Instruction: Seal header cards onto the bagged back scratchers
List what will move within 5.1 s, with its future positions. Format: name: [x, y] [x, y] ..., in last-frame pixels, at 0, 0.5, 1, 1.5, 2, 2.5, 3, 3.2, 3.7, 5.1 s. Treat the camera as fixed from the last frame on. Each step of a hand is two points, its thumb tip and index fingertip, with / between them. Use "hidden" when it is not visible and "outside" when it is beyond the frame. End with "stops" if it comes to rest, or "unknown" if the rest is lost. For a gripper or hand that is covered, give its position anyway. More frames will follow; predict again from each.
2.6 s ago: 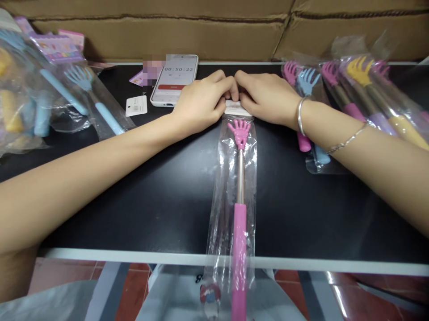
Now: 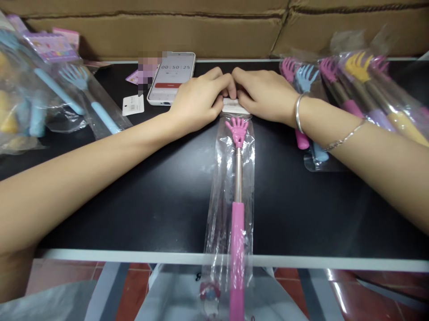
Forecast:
right hand: [237, 93]/[231, 92] [237, 94]/[229, 94] [238, 93]/[230, 95] [236, 94]/[229, 95] [238, 93]/[231, 93] [237, 93]/[231, 93] [237, 93]/[230, 89] [237, 93]/[229, 88] [237, 92]/[229, 86] [236, 92]/[229, 83]

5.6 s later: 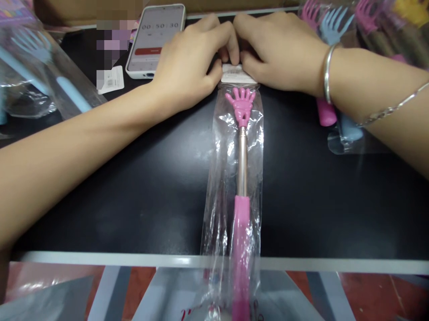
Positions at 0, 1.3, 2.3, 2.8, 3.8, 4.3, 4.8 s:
left hand: [213, 63]/[236, 60] [211, 66]/[238, 61] [210, 65]/[239, 58] [208, 66]/[238, 62] [208, 68]/[238, 60] [210, 70]/[238, 60] [206, 70]/[236, 64]

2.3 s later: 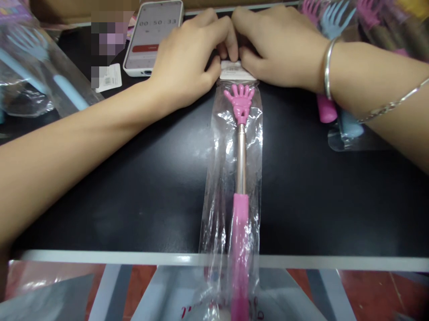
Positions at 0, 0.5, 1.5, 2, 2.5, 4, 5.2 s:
right hand: [239, 46]/[228, 32] [238, 47]/[226, 37] [237, 48]/[225, 37] [237, 47]/[221, 39] [241, 45]/[223, 33] [238, 46]/[226, 35] [241, 48]/[227, 40]

